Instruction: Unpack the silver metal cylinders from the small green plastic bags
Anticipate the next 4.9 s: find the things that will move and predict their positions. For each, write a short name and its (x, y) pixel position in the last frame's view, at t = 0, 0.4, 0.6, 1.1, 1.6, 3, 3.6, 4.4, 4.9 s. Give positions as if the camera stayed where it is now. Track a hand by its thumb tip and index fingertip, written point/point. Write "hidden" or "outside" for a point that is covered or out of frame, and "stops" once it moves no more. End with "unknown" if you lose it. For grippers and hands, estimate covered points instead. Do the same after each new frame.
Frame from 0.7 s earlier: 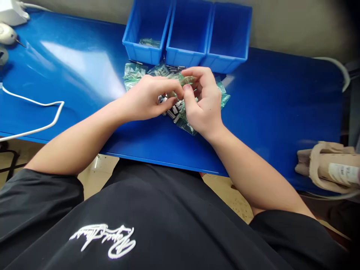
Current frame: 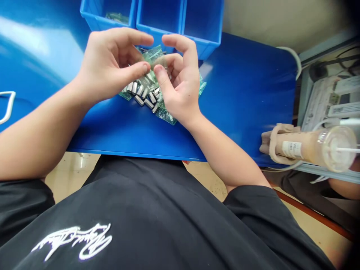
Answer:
pale green plastic bag of small parts: (152, 63) (150, 55) (150, 56) (152, 52) (150, 54) (159, 64) (135, 15) (123, 5) (123, 5)
bright green plastic bag of small parts: hidden hidden hidden hidden hidden hidden (162, 68) (170, 72) (170, 74)
left hand: (152, 71)/(152, 39) (154, 55)/(139, 45) (154, 52)/(140, 53) (145, 47)/(141, 47) (134, 45)/(142, 46) (144, 36)/(137, 46) (134, 16)/(124, 22) (134, 51)/(132, 50) (147, 56)/(140, 61)
right hand: (155, 61)/(158, 40) (156, 60)/(152, 54) (159, 58)/(152, 54) (160, 48)/(155, 52) (168, 44)/(156, 53) (168, 49)/(158, 62) (159, 53)/(158, 41) (172, 71)/(158, 63) (168, 74)/(160, 66)

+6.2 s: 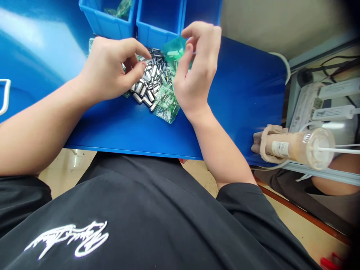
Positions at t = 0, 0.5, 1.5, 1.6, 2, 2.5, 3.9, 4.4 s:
bright green plastic bag of small parts: (176, 54) (155, 64) (155, 38) (156, 43) (153, 49) (152, 53) (151, 60) (153, 53)
left hand: (146, 66)/(149, 57) (149, 52)/(144, 61) (148, 50)/(143, 49) (147, 60)/(143, 52) (141, 60)/(142, 24) (136, 56)/(139, 49) (139, 59)/(146, 51) (141, 69)/(145, 59)
right hand: (193, 43)/(173, 39) (172, 53)/(168, 34) (159, 51)/(163, 59) (163, 52)/(169, 52) (160, 52)/(159, 58) (159, 54)/(159, 62) (161, 51)/(159, 68) (154, 71)/(158, 72)

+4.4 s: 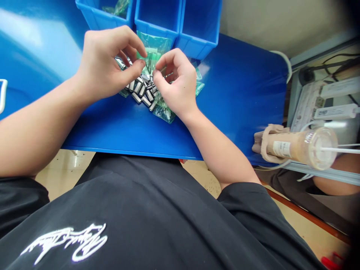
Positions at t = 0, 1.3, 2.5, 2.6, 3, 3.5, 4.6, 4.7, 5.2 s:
bright green plastic bag of small parts: (152, 50) (153, 58) (148, 51) (147, 49) (145, 49) hidden (117, 10) stops
left hand: (140, 67)/(144, 57) (141, 68)/(145, 61) (128, 50)/(142, 40) (124, 43)/(140, 38) (134, 53)/(141, 45) unknown
right hand: (154, 69)/(157, 71) (155, 68)/(164, 39) (156, 64)/(157, 58) (155, 65)/(157, 57) (151, 71)/(152, 58) (150, 66)/(151, 66) (145, 77)/(147, 78) (145, 76)/(147, 77) (149, 76)/(147, 74)

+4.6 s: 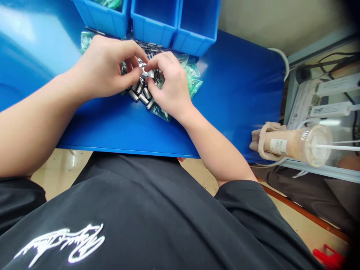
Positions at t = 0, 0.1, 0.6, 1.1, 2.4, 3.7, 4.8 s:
silver metal cylinder: hidden hidden (154, 74) (152, 75) (148, 61) (145, 58) (149, 57)
left hand: (139, 73)/(144, 62) (138, 72)/(146, 63) (140, 71)/(141, 64) (141, 73)/(140, 67) (144, 68)/(147, 58) (146, 65)/(140, 54) (144, 57)/(140, 56)
right hand: (142, 75)/(145, 75) (142, 74)/(144, 74) (147, 73)/(145, 71) (146, 76)/(144, 72) (143, 58)/(149, 56) (147, 58)/(147, 56) (143, 53)/(143, 52)

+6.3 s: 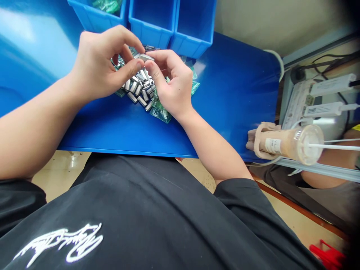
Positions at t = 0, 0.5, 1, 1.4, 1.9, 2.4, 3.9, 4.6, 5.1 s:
left hand: (145, 64)/(142, 52) (147, 69)/(142, 57) (145, 64)/(141, 55) (144, 60)/(137, 59) (147, 63)/(142, 52) (145, 58)/(141, 61) (145, 59)/(140, 59) (152, 70)/(144, 57) (148, 65)/(146, 59)
right hand: (143, 55)/(139, 57) (145, 58)/(142, 66) (144, 62)/(141, 59) (143, 64)/(138, 58) (146, 63)/(141, 56) (142, 66)/(140, 56) (143, 63)/(140, 54) (144, 62)/(140, 64) (145, 59)/(144, 60)

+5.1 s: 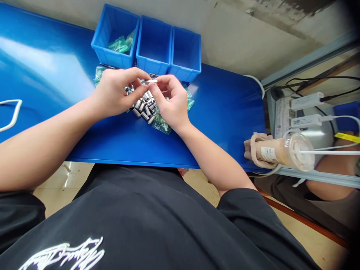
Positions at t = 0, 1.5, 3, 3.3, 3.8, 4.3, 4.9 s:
silver metal cylinder: (151, 82) (163, 67) hidden hidden hidden hidden hidden
translucent green plastic bag of pins: hidden hidden hidden (161, 108) (163, 103) (153, 93) (149, 80)
left hand: (152, 88)/(149, 84) (144, 87)/(147, 87) (143, 86)/(146, 87) (143, 87)/(146, 88) (143, 89)/(147, 90) (148, 91)/(147, 89) (146, 81)/(138, 79)
right hand: (150, 85)/(148, 84) (163, 66)/(156, 63) (154, 86)/(148, 82) (152, 113)/(151, 104) (161, 104)/(151, 100) (153, 88)/(144, 82) (156, 80)/(151, 79)

